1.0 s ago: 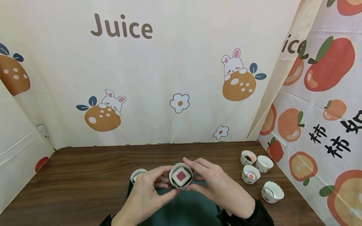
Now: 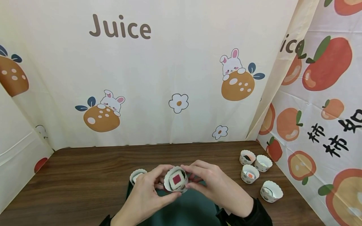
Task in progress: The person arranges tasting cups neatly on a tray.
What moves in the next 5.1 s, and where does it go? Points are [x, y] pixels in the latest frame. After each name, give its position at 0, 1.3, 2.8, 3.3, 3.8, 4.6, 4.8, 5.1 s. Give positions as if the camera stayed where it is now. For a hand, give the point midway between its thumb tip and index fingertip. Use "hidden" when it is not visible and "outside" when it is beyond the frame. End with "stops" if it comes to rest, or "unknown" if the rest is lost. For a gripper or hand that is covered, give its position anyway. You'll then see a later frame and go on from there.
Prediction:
paper cup with red-centered square sushi: [176, 180] [177, 181] [200, 170] [201, 174] [200, 174] stops
left hand: [179, 183] [185, 184] [204, 172] [205, 175] [204, 176] [204, 176] [205, 174] [204, 170]
right hand: [183, 180] [188, 187] [224, 173] [223, 174] [221, 175] [217, 176] stops

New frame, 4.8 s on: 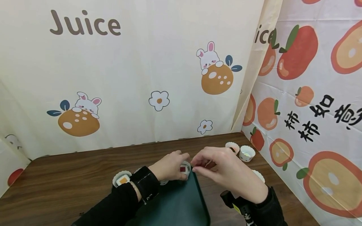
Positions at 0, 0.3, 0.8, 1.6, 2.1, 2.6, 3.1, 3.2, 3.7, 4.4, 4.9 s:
left hand: [189, 170] [187, 166] [174, 167] [136, 176] [129, 175] stops
right hand: [193, 172] [192, 172] [189, 173] [184, 176] [181, 178] [185, 171] [209, 150] [213, 148] [224, 147] [227, 151] [226, 151]

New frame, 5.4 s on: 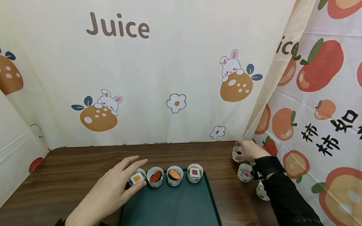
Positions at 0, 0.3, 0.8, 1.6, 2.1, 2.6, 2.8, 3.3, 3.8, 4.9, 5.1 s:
paper cup with seaweed-banded orange nigiri: [239, 154] [236, 154] [228, 156] [216, 162] [214, 168] [213, 178] [212, 179] [211, 181] [208, 182] [194, 192] [192, 193]
left hand: [146, 174] [145, 174] [144, 175] [143, 174] [144, 173] [144, 175] [145, 175] [146, 176] [152, 179] [167, 190] [171, 193]
right hand: [237, 154] [233, 152] [225, 153] [214, 160] [212, 167] [208, 175] [208, 176] [205, 178] [202, 180] [190, 188] [188, 189]

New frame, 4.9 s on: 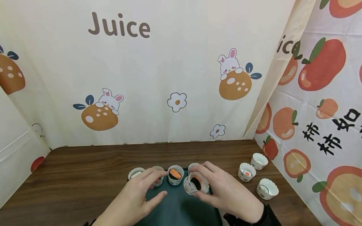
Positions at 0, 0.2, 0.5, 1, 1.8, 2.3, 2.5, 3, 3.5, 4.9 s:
paper cup with seaweed-banded orange nigiri: [196, 184] [193, 185] [190, 187] [185, 189] [182, 189] [180, 189] [179, 189] [175, 190] [172, 192] [156, 206]
left hand: [168, 186] [172, 189] [175, 192] [178, 195] [175, 191] [175, 191] [175, 190] [176, 191] [177, 191] [164, 206]
right hand: [191, 184] [189, 185] [185, 188] [180, 190] [181, 189] [180, 187] [180, 187] [179, 191] [180, 194] [181, 205]

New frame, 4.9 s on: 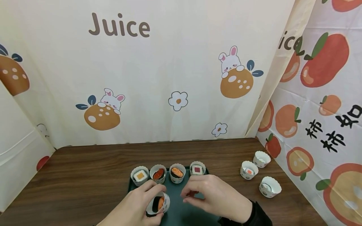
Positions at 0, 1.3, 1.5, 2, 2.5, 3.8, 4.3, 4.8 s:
paper cup with seaweed-banded orange nigiri: [158, 204] [139, 204] [138, 204] [138, 204] [137, 204] [133, 201] stops
left hand: [166, 204] [144, 209] [144, 209] [143, 210] [146, 205] [142, 180] [143, 182] [152, 188]
right hand: [182, 204] [186, 200] [186, 200] [186, 200] [187, 199] [218, 169] [232, 165] [242, 167]

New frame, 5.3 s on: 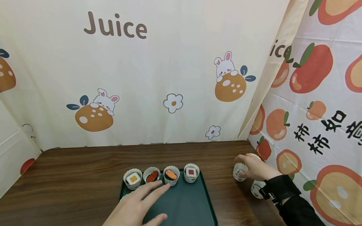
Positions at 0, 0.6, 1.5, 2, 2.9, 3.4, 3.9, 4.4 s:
paper cup with orange-centered sushi roll: [240, 172] [241, 172] [240, 171] [236, 169] [221, 168] [217, 173] [215, 176] [213, 178]
left hand: [170, 201] [177, 202] [177, 204] [175, 204] [169, 197] [165, 192] [161, 189] [159, 188]
right hand: [237, 170] [239, 172] [237, 173] [234, 171] [218, 170] [214, 175] [211, 178] [208, 181]

